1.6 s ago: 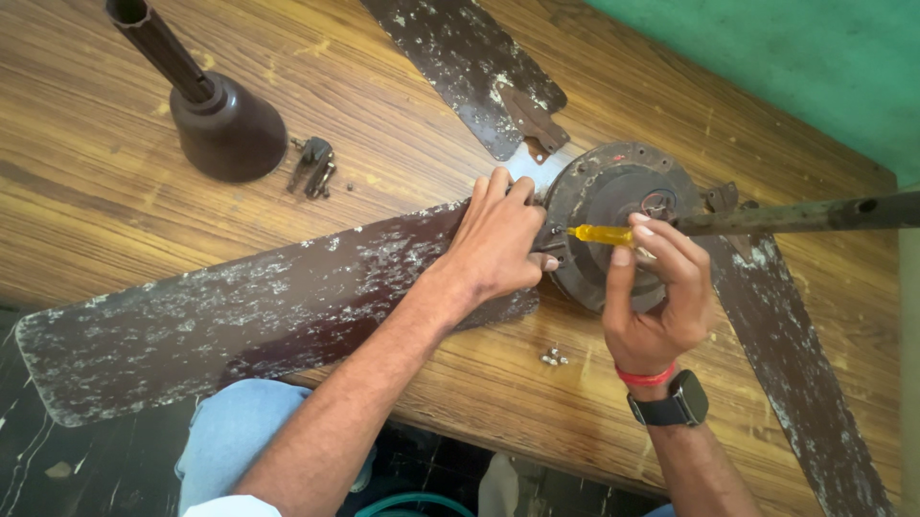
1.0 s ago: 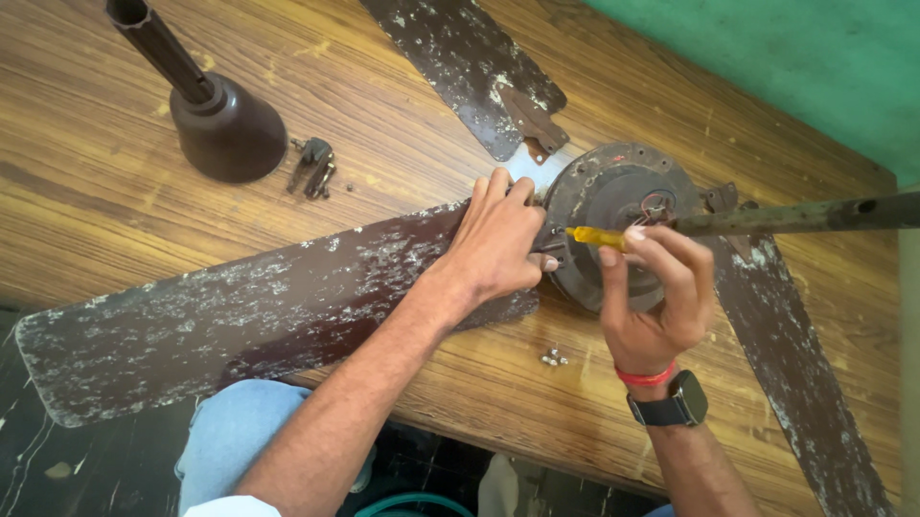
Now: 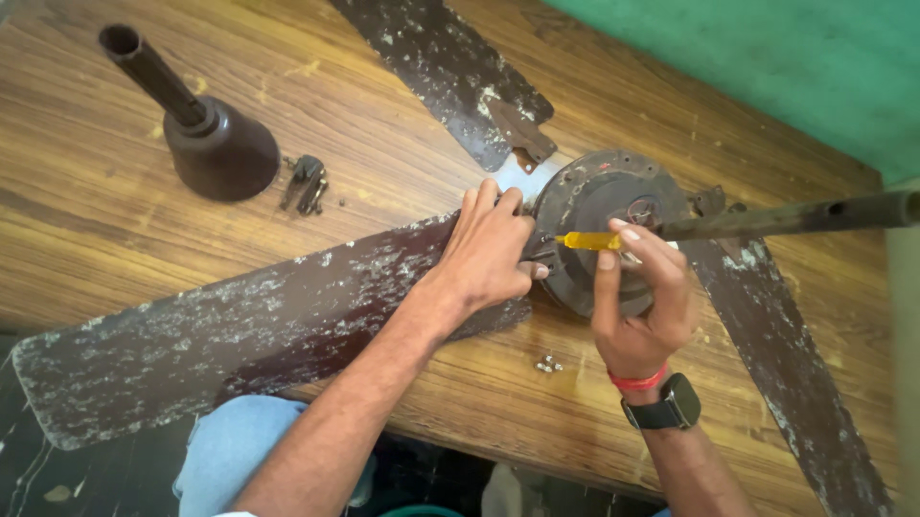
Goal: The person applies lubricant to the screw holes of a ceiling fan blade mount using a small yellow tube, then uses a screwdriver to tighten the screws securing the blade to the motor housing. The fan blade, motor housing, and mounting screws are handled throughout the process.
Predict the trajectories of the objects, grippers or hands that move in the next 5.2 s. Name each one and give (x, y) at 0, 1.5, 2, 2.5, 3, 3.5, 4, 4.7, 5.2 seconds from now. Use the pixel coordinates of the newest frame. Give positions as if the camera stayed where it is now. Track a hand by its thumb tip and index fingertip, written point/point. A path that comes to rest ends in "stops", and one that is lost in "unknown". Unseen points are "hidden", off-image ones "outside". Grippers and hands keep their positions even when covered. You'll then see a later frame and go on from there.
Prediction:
yellow-handled screwdriver: (588, 241) hidden (607, 273) (595, 286) (585, 298) (588, 293) (586, 300) (652, 309) hidden
worn brown fan blade: (266, 333) (286, 324) (288, 328) (294, 325) (276, 321) (277, 316) (297, 329) stops
small metal screw: (545, 238) (542, 240) hidden hidden hidden (531, 333) stops
left hand: (543, 277)/(518, 242) (540, 279)/(525, 244) (544, 283)/(527, 244) (534, 251)/(517, 215) (502, 218)/(479, 184) (499, 219)/(485, 180) (628, 234)/(657, 156) (784, 227)/(807, 180) (777, 210)/(738, 143)
right hand: (608, 250)/(626, 234) (556, 251)/(561, 232) (574, 257)/(578, 242) (563, 327)/(561, 307) (553, 337)/(548, 321) (564, 327)/(551, 313) (575, 334)/(550, 320) (622, 339)/(601, 340) (686, 301)/(686, 284)

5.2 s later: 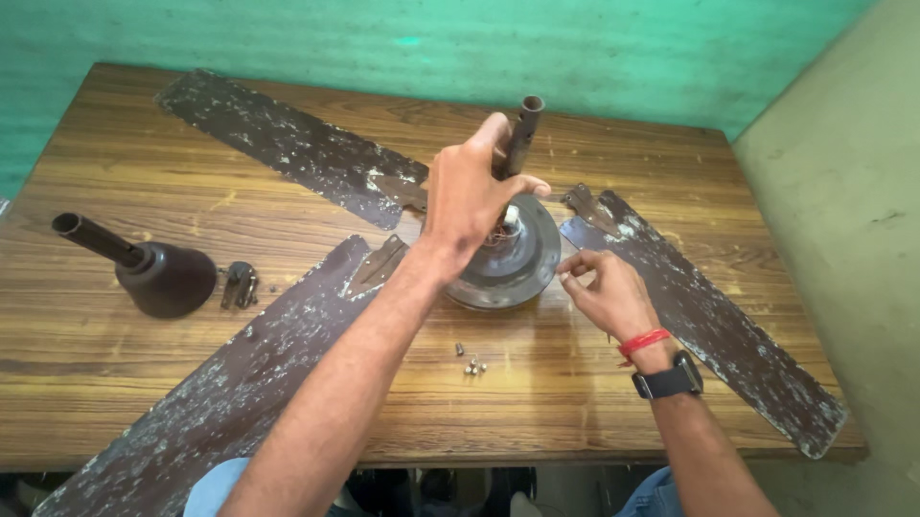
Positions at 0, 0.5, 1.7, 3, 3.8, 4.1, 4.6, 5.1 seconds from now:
round fan motor housing with downrod: (497, 248) (493, 243) (496, 236) (496, 231) stops
left hand: (549, 189)/(505, 155) (497, 171)/(495, 122) (525, 160)/(503, 124) (504, 163)/(511, 115) (523, 163)/(527, 130) (502, 162)/(513, 120) (542, 160)/(520, 120) (507, 158)/(507, 128)

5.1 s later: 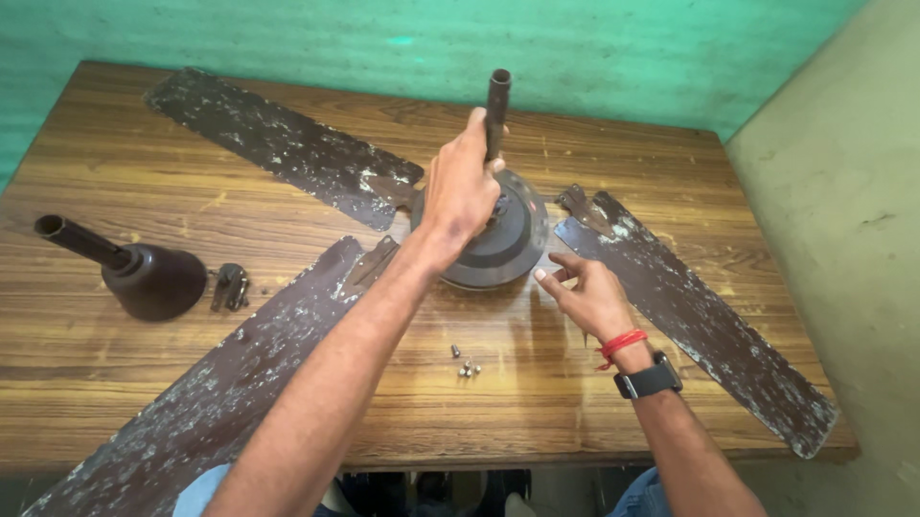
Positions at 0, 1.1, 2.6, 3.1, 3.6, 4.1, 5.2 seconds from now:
round fan motor housing with downrod: (482, 228) (477, 229) (463, 219) (476, 211) (480, 214) (499, 229) (499, 224)
left hand: (495, 159)/(494, 129) (504, 145)/(489, 114) (513, 127)/(489, 114) (502, 126)/(502, 95) (514, 112)/(494, 92) (517, 126)/(515, 96) (516, 129)/(506, 80)
right hand: (538, 276)/(553, 256) (526, 290)/(551, 260) (524, 320)/(529, 286) (532, 309)/(527, 287) (531, 319)/(525, 301) (521, 323)/(525, 303) (514, 330)/(531, 288)

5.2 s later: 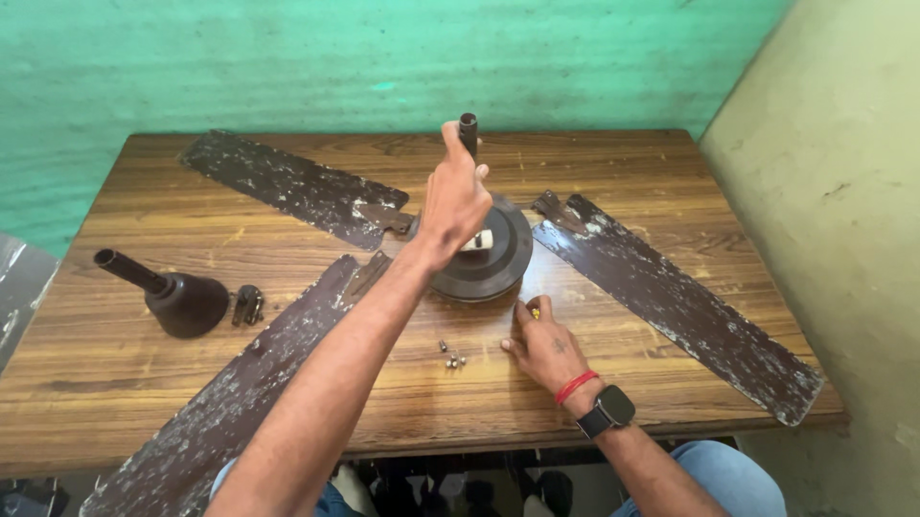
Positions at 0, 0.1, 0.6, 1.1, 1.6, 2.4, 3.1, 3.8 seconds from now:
round fan motor housing with downrod: (474, 248) (474, 246) (473, 242) (470, 242) (471, 239) (469, 235) (473, 232) (469, 228)
left hand: (480, 167)/(465, 129) (475, 177)/(465, 126) (489, 163)/(451, 150) (465, 164)/(455, 135) (463, 162)/(453, 118) (456, 164)/(459, 124) (469, 163)/(463, 128) (460, 152)/(449, 119)

